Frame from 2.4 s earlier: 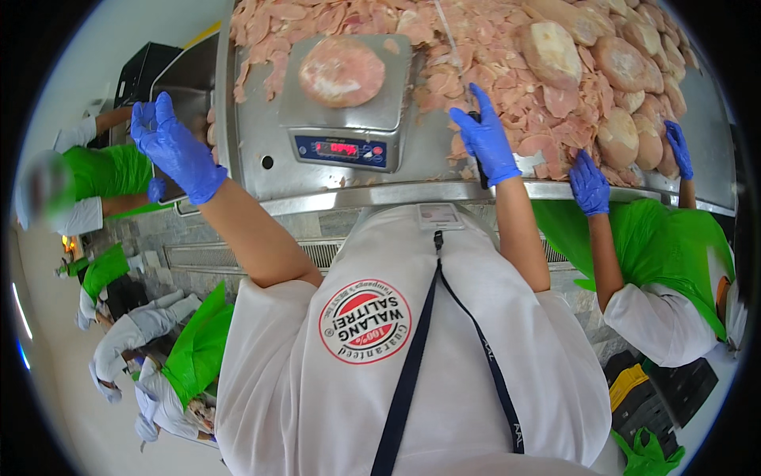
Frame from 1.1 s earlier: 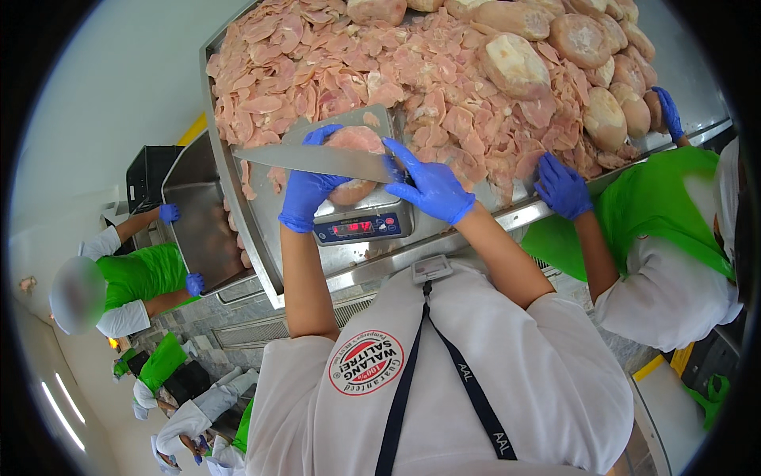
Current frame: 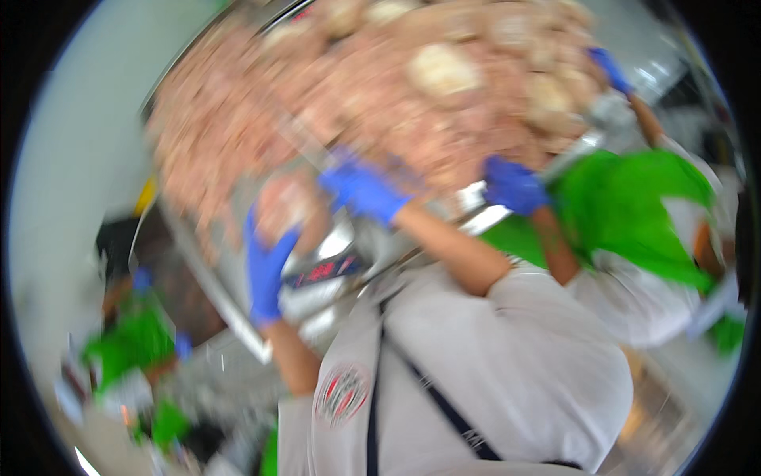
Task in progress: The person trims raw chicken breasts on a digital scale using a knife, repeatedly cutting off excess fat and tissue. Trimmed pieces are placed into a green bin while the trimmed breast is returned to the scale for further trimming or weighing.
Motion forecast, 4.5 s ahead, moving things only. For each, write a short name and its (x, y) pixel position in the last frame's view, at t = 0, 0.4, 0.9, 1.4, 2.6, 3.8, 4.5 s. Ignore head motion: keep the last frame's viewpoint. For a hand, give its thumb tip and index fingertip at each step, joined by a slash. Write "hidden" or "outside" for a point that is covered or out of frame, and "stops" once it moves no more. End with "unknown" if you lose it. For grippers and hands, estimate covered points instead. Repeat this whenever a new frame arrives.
large knife with black handle: (303, 140) (226, 204) (255, 165) (317, 177) (328, 200) (266, 272) (232, 221)
rounded pink chicken breast: (291, 212) (259, 247) (267, 249) (275, 249) (290, 244) (288, 237) (295, 244)
left hand: (293, 231)/(257, 208) (278, 256)/(229, 246) (288, 275)/(243, 254) (237, 287)/(205, 269) (320, 272)/(258, 249) (281, 228)/(265, 205) (257, 223)/(263, 205)
right hand: (316, 180)/(316, 175) (264, 220)/(261, 189) (298, 179)/(292, 145) (373, 195)/(362, 162) (392, 220)/(393, 181) (319, 269)/(305, 223) (302, 217)/(288, 176)

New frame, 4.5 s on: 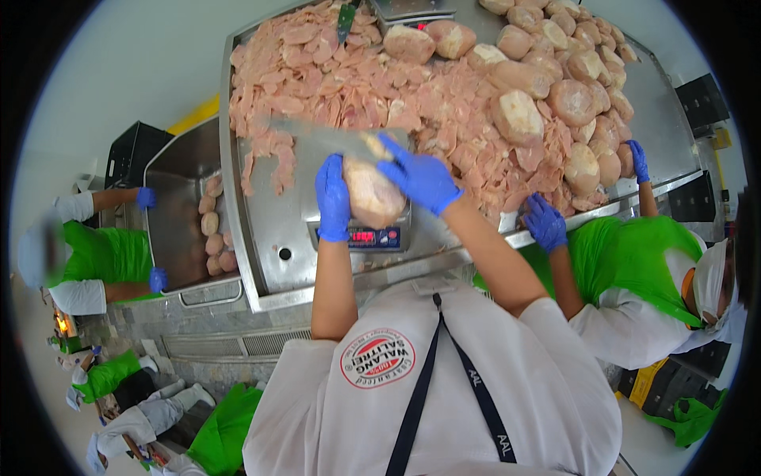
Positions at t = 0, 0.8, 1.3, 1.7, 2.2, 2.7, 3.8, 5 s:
large knife with black handle: (331, 139) (476, 137) (402, 134) (353, 140) (456, 153) (462, 174) (437, 161) (415, 109)
rounded pink chicken breast: (373, 188) (373, 185) (375, 183) (331, 223) hidden hidden hidden hidden
large chicken breast with white fat patch: (517, 117) (517, 117) (517, 117) (517, 117) (517, 117) (518, 123) (357, 171) (352, 171)
left hand: (340, 158)/(349, 149) (283, 196)/(273, 178) (379, 186)/(350, 154) (306, 232)/(313, 214) (227, 132)/(231, 113) (524, 120)/(508, 98) (279, 164)/(279, 153) (295, 157)/(312, 151)
right hand: (387, 172)/(391, 135) (469, 157)/(490, 131) (425, 181)/(437, 157) (389, 187)/(398, 139) (467, 193)/(478, 151) (522, 136)/(532, 133) (455, 198)/(466, 163) (387, 147)/(402, 119)

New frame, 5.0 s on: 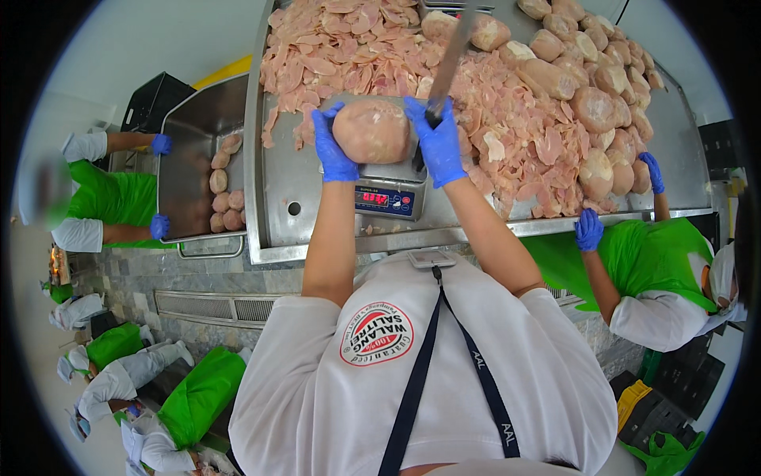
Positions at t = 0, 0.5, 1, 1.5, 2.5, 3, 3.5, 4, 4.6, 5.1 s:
large knife with black handle: (442, 79) (436, 127) (381, 157) (401, 97) (382, 110) (381, 109) (401, 84) (418, 167) (397, 167) (381, 173)
large chicken breast with white fat patch: (372, 131) (375, 151) (382, 145) (403, 145) (407, 133) (406, 141) (412, 157) (404, 139) (404, 139) (381, 135)
left hand: (317, 113)/(335, 108) (361, 135)/(336, 127) (378, 140)/(367, 116) (411, 141)/(389, 104) (415, 139)/(394, 98) (410, 141)/(401, 108) (415, 150)/(399, 112) (401, 151)/(393, 117) (400, 145)/(409, 120) (381, 131)/(380, 108)
right hand: (411, 111)/(428, 88) (423, 147)/(437, 119) (429, 169)/(436, 132) (436, 142)/(452, 117) (420, 154)/(443, 121) (425, 143)/(435, 113) (433, 127)/(438, 109) (452, 191)/(465, 150) (440, 175)/(437, 127) (424, 180)/(421, 129)

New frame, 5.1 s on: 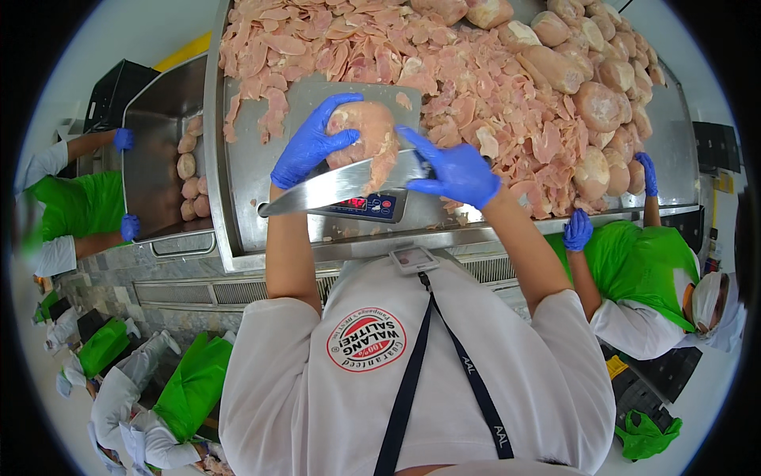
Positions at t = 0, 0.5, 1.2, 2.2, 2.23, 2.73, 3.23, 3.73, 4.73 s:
large knife with black handle: (360, 180) (394, 109) (342, 93) (425, 113) (419, 113) (338, 123) (407, 81) (363, 121) (346, 142)
large chicken breast with white fat patch: (360, 137) (366, 148) (373, 139) (369, 124) (368, 124) (372, 142) (370, 117) (384, 117) (386, 129)
left hand: (360, 133)/(359, 100) (341, 122)/(348, 100) (337, 103)/(349, 95) (356, 138)/(334, 90) (355, 134)/(331, 92) (369, 138)/(356, 96) (383, 130)/(329, 93) (393, 147)/(364, 84) (362, 105)/(365, 98)
right hand: (410, 187)/(407, 127) (436, 156)/(453, 115) (381, 131)/(400, 94) (418, 107)/(413, 93) (413, 112)/(408, 97) (391, 140)/(388, 96) (424, 139)/(439, 107) (402, 159)/(419, 116) (408, 164)/(404, 114)

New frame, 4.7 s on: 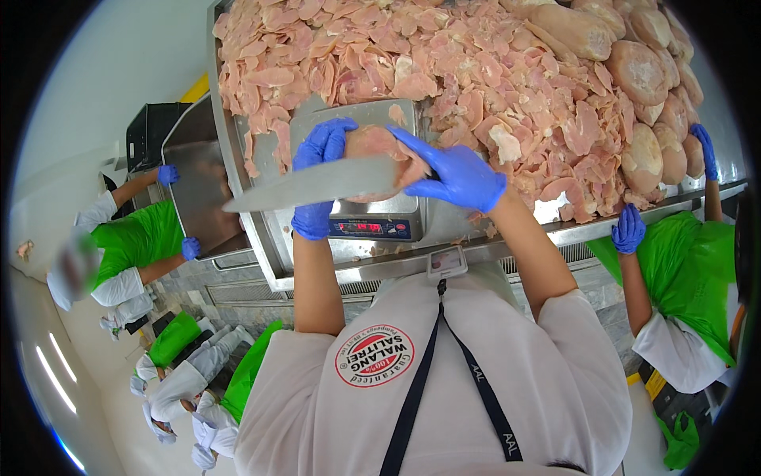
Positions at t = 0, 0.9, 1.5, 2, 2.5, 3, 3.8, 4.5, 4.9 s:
large knife with black handle: (338, 180) (311, 163) (381, 48) (325, 62) (413, 144) (370, 145) (399, 117) (335, 87) (457, 29)
large chicken breast with white fat patch: (375, 158) (345, 173) (345, 162) (344, 166) (350, 161) (350, 163) (359, 163) (355, 165) (352, 159)
left hand: (344, 138)/(348, 126) (301, 136)/(315, 129) (288, 152)/(292, 138) (325, 168)/(300, 141) (325, 136)/(317, 126) (321, 136)/(321, 128) (331, 138)/(327, 129) (337, 147)/(320, 130) (295, 167)/(284, 154)
right hand: (408, 190)/(397, 131) (367, 192)/(361, 136) (387, 103)/(424, 59) (376, 107)/(378, 52) (406, 178)/(413, 123) (400, 194)/(400, 157) (402, 131)/(407, 123) (372, 129)/(363, 69) (473, 99)/(483, 39)

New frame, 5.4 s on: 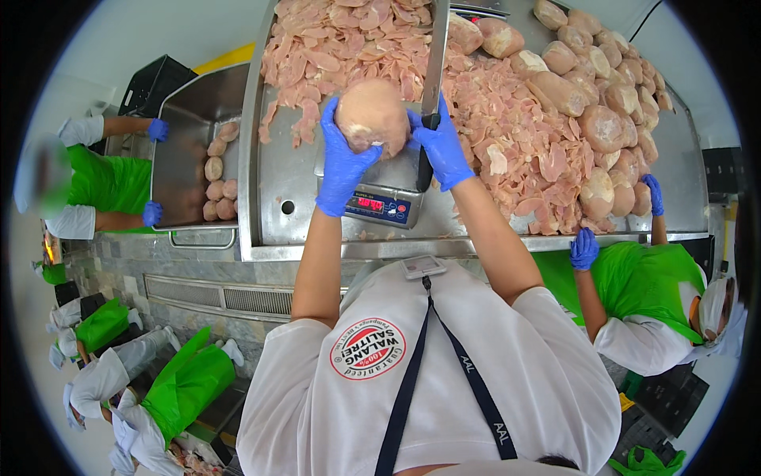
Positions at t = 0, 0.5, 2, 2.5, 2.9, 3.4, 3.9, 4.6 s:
large knife with black handle: (433, 81) (446, 95) (398, 151) (386, 161) (387, 150) (394, 125) (414, 134) (458, 111)
large chicken breast with white fat patch: (372, 118) (363, 134) (392, 151) (397, 150) (401, 151) (406, 153) (404, 154) (398, 148)
left hand: (377, 142)/(341, 104) (325, 158)/(317, 129) (384, 131)/(375, 122) (388, 135)/(384, 121) (394, 133)/(394, 119) (410, 126)/(414, 125) (398, 121)/(392, 115) (346, 116)/(342, 101)
right hand: (412, 134)/(435, 90) (432, 146)/(452, 106) (428, 191)/(443, 159) (417, 186)/(435, 148) (423, 180)/(439, 144) (437, 165)/(432, 136) (453, 170)/(441, 137) (468, 141)/(465, 133)

